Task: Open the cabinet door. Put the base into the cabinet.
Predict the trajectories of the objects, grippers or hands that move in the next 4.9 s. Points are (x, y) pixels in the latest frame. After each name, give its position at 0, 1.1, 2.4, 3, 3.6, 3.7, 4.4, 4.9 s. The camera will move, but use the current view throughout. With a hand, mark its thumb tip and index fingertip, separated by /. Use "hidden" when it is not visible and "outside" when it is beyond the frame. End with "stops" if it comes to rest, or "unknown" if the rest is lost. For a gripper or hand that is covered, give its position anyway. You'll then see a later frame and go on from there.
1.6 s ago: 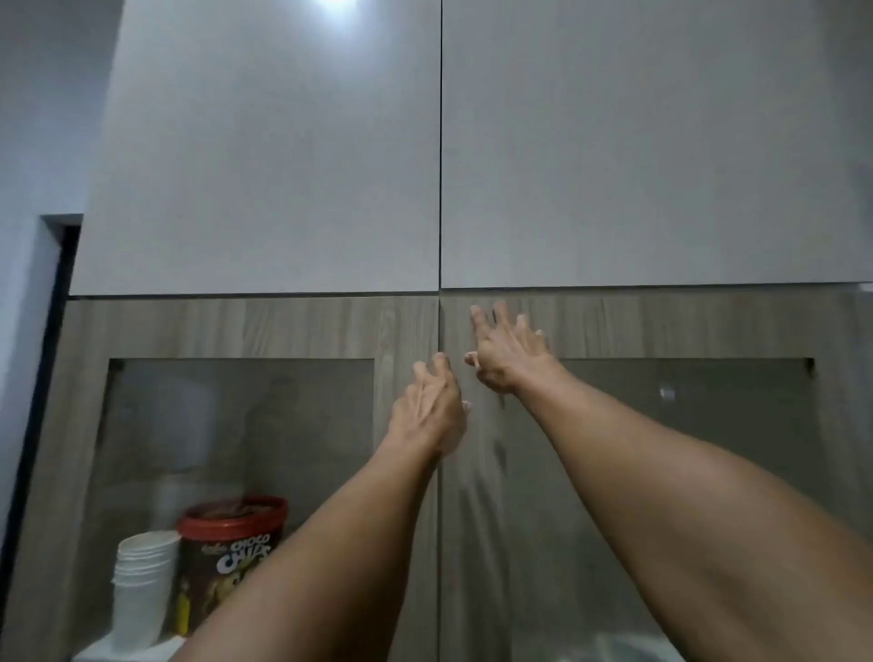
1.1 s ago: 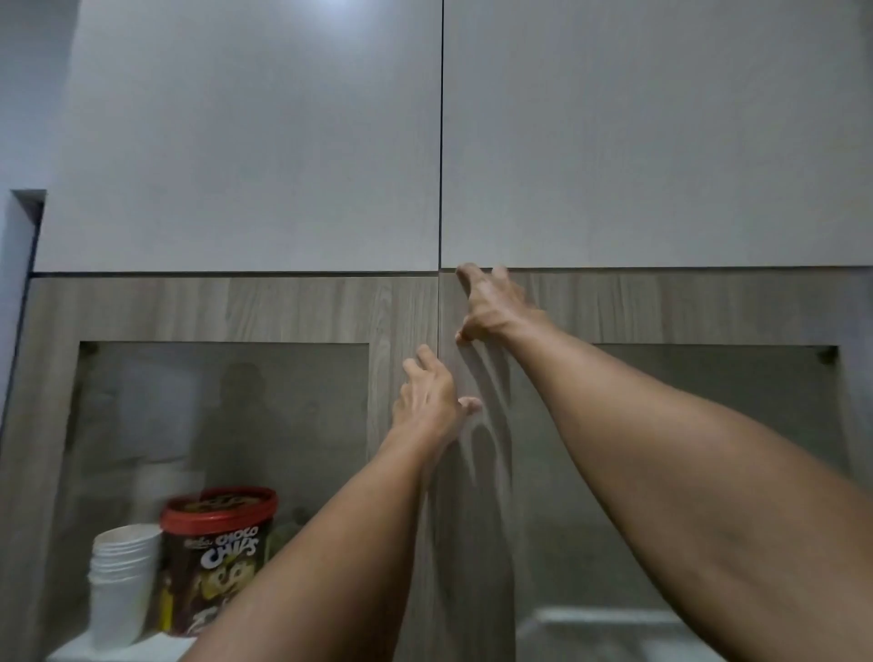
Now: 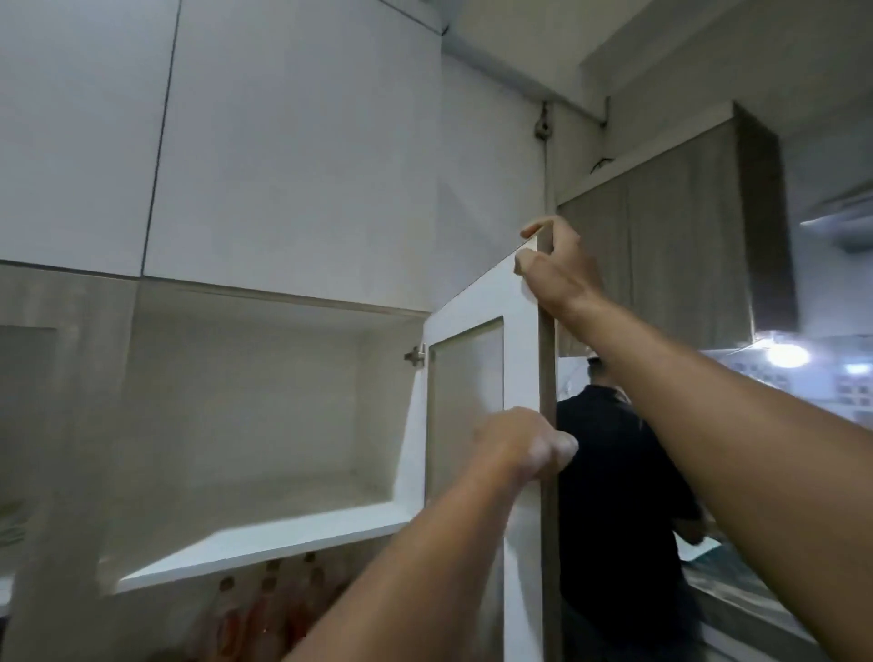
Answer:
glass-panelled cabinet door: (480, 478) (573, 503) hidden hidden hidden hidden hidden (483, 485)
round black kettle base: hidden hidden outside outside outside outside outside (209, 491)
round black kettle base: hidden hidden outside outside outside outside (38, 511) (314, 465)
left hand: (561, 442)/(540, 458) (656, 457)/(619, 413) outside unknown
right hand: (522, 260)/(521, 237) (692, 335)/(693, 298) outside outside outside outside (33, 575)/(37, 495) (311, 511)/(313, 451)

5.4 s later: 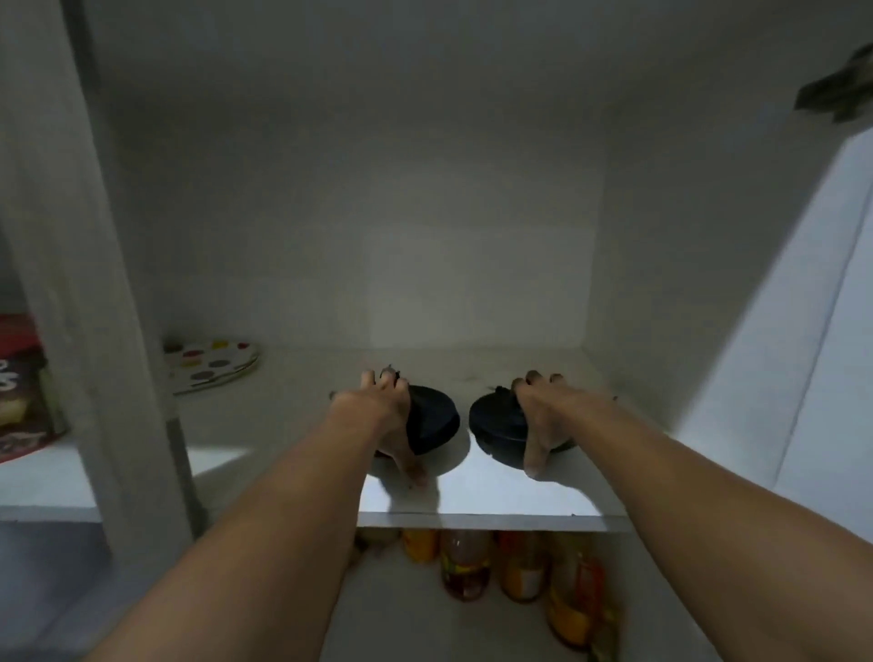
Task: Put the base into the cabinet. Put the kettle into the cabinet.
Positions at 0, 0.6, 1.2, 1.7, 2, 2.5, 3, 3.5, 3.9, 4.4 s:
round black kettle base: (522, 424) (514, 409) (527, 423) stops
steel kettle with black handle: hidden hidden hidden hidden hidden hidden hidden hidden outside (582, 347)
left hand: (426, 483)/(400, 382) (449, 448)/(418, 386) (291, 516)/(246, 427) unknown
right hand: (532, 476)/(520, 400) (506, 451)/(503, 383) (352, 523)/(391, 412) unknown

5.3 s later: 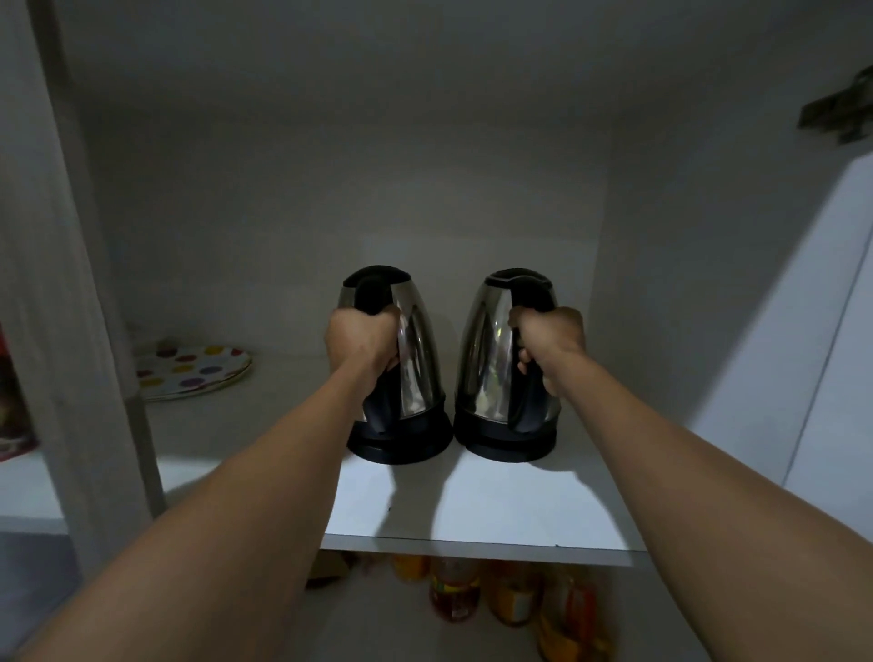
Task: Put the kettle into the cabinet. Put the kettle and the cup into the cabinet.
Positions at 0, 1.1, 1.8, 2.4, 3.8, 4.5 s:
round black kettle base: (400, 445) (400, 434) (430, 388) stops
round black kettle base: (506, 441) (500, 439) (508, 384) (510, 385) hidden hidden
steel kettle with black handle: (390, 355) (388, 351) (426, 319) (416, 326) stops
steel kettle with black handle: (510, 355) (507, 357) (515, 322) (531, 308) stops
left hand: (392, 312)/(391, 325) (423, 406)/(405, 408) (437, 361)/(422, 361) (429, 407)/(387, 378) unknown
right hand: (514, 322)/(519, 331) (488, 408)/(523, 411) (506, 363)/(531, 362) (510, 401)/(550, 387) unknown

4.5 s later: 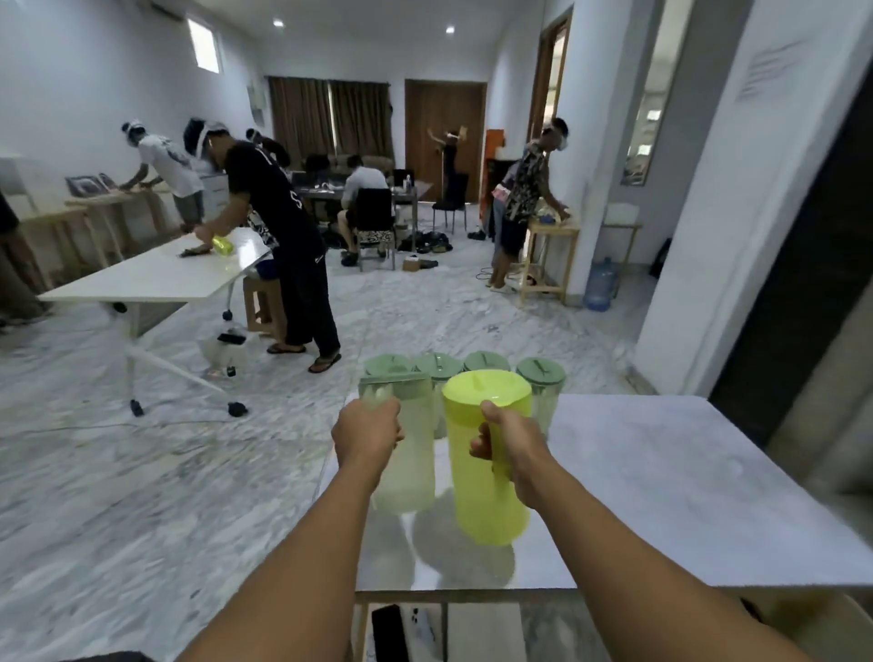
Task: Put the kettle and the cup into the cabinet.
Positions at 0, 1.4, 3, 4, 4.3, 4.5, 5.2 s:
clear jug with green lid: (398, 440) hidden outside hidden hidden hidden hidden

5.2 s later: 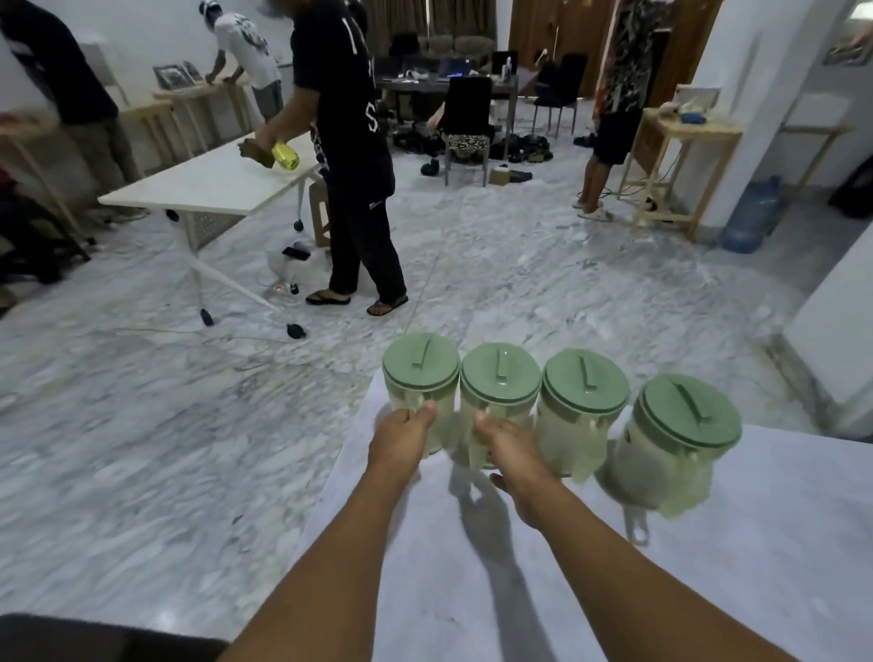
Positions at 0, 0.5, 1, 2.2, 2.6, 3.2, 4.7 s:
clear jug with green lid: (421, 389) (385, 394) hidden hidden hidden hidden hidden
left hand: (433, 397)/(428, 415) (374, 364)/(394, 405) unknown
right hand: (472, 403)/(471, 420) (490, 409)/(460, 432) unknown

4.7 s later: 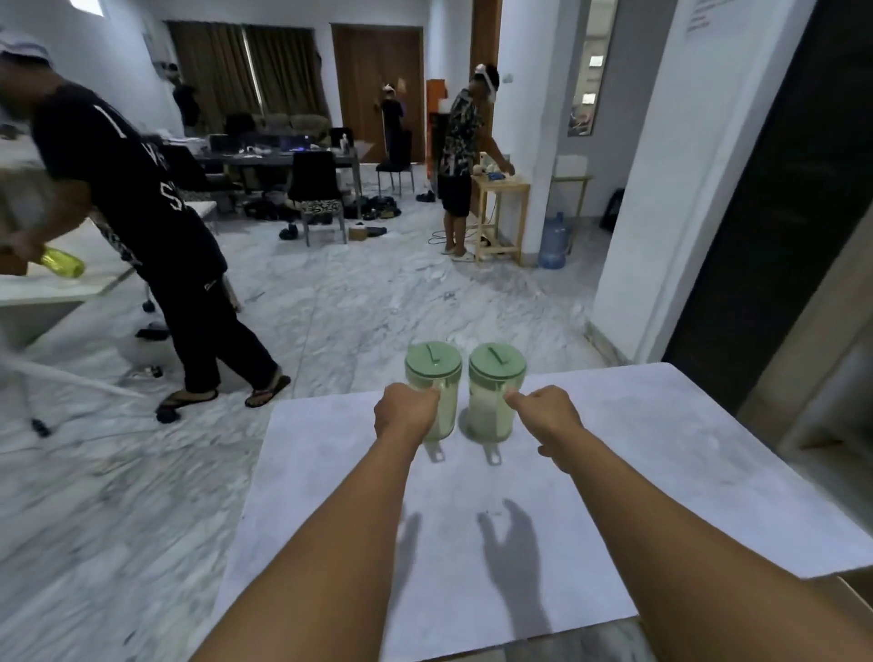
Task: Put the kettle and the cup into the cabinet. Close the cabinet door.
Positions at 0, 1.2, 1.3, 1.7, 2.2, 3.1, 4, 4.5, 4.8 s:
clear jug with green lid: (432, 389) (801, 347) outside hidden hidden hidden hidden hidden hidden
clear jug with green lid: (495, 390) outside outside hidden hidden hidden hidden hidden hidden
left hand: (434, 389)/(418, 404) outside outside unknown
right hand: (505, 388)/(524, 404) outside outside unknown

